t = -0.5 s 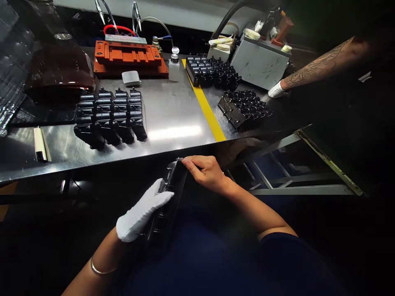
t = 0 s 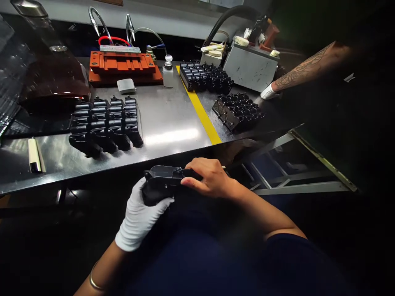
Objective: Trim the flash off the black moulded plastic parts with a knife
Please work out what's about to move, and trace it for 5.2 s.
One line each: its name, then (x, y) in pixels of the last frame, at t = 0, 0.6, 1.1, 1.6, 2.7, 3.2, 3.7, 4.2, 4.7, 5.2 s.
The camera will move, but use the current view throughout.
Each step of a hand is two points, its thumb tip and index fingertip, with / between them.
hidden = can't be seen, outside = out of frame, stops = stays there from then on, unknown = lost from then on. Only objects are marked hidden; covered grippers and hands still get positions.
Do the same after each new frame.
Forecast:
black moulded plastic part: (162, 184) (168, 193) (159, 191) (163, 199) (168, 203) (168, 199) (169, 198) (168, 194) (155, 174) (149, 193)
slim trimming knife: (207, 171) (208, 177) (209, 176) (211, 178) (200, 183) (201, 179) (201, 188) (189, 195) (187, 177) (174, 177)
left hand: (169, 194)/(149, 175) (172, 206)/(159, 182) (165, 199)/(151, 184) (162, 205)/(158, 191) (163, 208)/(167, 193) (165, 200)/(168, 194) (166, 201)/(169, 191) (167, 200)/(167, 184) (167, 204)/(170, 209) (146, 196)/(149, 181)
right hand: (181, 181)/(187, 173) (185, 201)/(202, 189) (194, 180)/(197, 187) (191, 186)/(201, 190) (182, 230)/(198, 198) (177, 216)/(196, 191) (193, 209)/(203, 196) (176, 204)/(176, 198) (175, 180)/(178, 186) (178, 179)/(167, 177)

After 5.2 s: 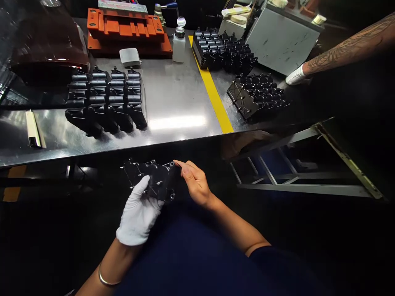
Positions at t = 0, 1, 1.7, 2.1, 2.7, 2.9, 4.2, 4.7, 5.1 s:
black moulded plastic part: (151, 178) (152, 182) (153, 186) (157, 185) (160, 184) (161, 184) (166, 179) (162, 182) (159, 178)
slim trimming knife: (179, 165) (183, 173) (196, 198) (194, 189) (195, 181) (200, 177) (192, 171) (205, 180) (194, 180)
left hand: (148, 181)/(152, 167) (151, 183)/(153, 170) (160, 199)/(161, 184) (161, 188)/(163, 186) (163, 185)/(168, 173) (162, 183)/(169, 173) (164, 178)/(163, 167) (169, 190)/(173, 174) (165, 184)/(166, 167)
right hand: (183, 168)/(171, 164) (182, 178)/(177, 178) (187, 235)/(201, 209) (184, 207)/(197, 194) (185, 196)/(196, 186) (187, 195)/(200, 190) (188, 166)/(188, 173) (185, 214)/(199, 194) (180, 195)/(196, 184)

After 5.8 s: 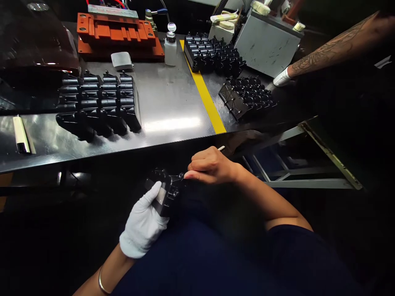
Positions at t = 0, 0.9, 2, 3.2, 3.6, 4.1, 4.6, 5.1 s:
black moulded plastic part: (156, 182) (152, 178) (154, 179) hidden (133, 181) (133, 182) (133, 183) (156, 182)
slim trimming knife: (204, 163) (181, 167) (190, 164) (194, 165) (202, 177) (201, 178) (200, 178) (210, 174)
right hand: (184, 178)/(198, 177) (177, 169)/(172, 171) (189, 163)/(185, 167) (191, 168)/(184, 162) (181, 175)/(184, 183) (182, 174)/(183, 183) (181, 174)/(181, 182) (192, 203)/(205, 198)

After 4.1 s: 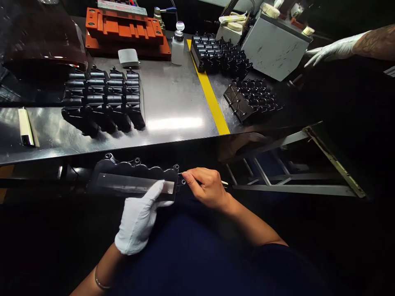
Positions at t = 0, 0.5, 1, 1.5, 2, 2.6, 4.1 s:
black moulded plastic part: (136, 179) (136, 181) (159, 181) (160, 181) (149, 172) (165, 182) (166, 210)
slim trimming knife: (204, 178) (203, 178) (213, 175) (215, 172) (219, 180) (194, 180) (184, 189)
left hand: (168, 194)/(167, 184) (168, 198)/(168, 182) (173, 185)/(175, 182) (172, 182)/(176, 176) (158, 176)/(163, 171) (158, 171)/(162, 173) (170, 185)/(170, 195)
right hand: (185, 174)/(185, 183) (184, 174)/(183, 182) (195, 203)/(207, 199) (190, 193)/(204, 190) (200, 206)/(209, 201) (181, 185)/(176, 164) (187, 192)/(174, 187)

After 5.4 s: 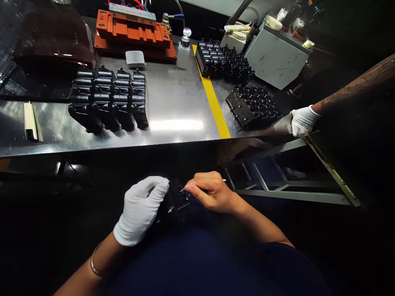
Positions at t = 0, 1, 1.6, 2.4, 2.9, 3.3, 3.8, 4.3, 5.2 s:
black moulded plastic part: (173, 201) (181, 208) (174, 200) (171, 194) (166, 189) (167, 191) (169, 184) (178, 191) (168, 165)
slim trimming knife: (202, 185) (201, 209) (203, 185) (201, 182) (205, 171) (205, 171) (203, 176) (198, 200) (198, 180)
left hand: (168, 182)/(169, 186) (174, 188)/(174, 194) (169, 180)/(171, 183) (167, 167)/(166, 177) (162, 157)/(167, 169) (164, 158)/(167, 173) (160, 159)/(165, 172) (167, 168)/(168, 175) (146, 142)/(157, 148)
right hand: (187, 189)/(188, 197) (197, 206)/(204, 214) (184, 212)/(202, 198) (183, 200)/(198, 195) (186, 170)/(186, 173) (185, 172)/(185, 174) (188, 180)/(185, 183) (196, 202)/(204, 209) (174, 188)/(180, 161)

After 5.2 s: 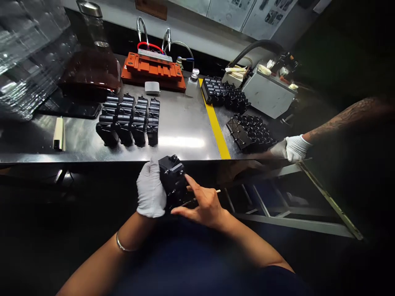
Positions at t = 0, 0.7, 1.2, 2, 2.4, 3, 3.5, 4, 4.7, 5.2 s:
black moulded plastic part: (173, 181) (168, 154) (171, 123) (160, 118) stops
slim trimming knife: (200, 197) (196, 162) (195, 127) (246, 141) (207, 149) (192, 149) (205, 154) (205, 154) (208, 162) (209, 164)
black moulded plastic part: (239, 133) (239, 133) (239, 133) (232, 134) (179, 166) (175, 173) (175, 175) (175, 174) hidden hidden
left hand: (157, 159)/(165, 164) (156, 154)/(156, 144) (166, 145)/(166, 148) (178, 151)/(177, 153) (180, 166)/(175, 155) (176, 175)/(169, 162) stops
right hand: (177, 204)/(185, 178) (184, 168)/(183, 142) (166, 115)/(169, 111) (233, 140)/(236, 141) (198, 150)/(198, 152) (187, 148)/(190, 152) (189, 149)/(192, 152) (190, 149)/(193, 154) (190, 162)/(193, 166) (190, 162)/(193, 166)

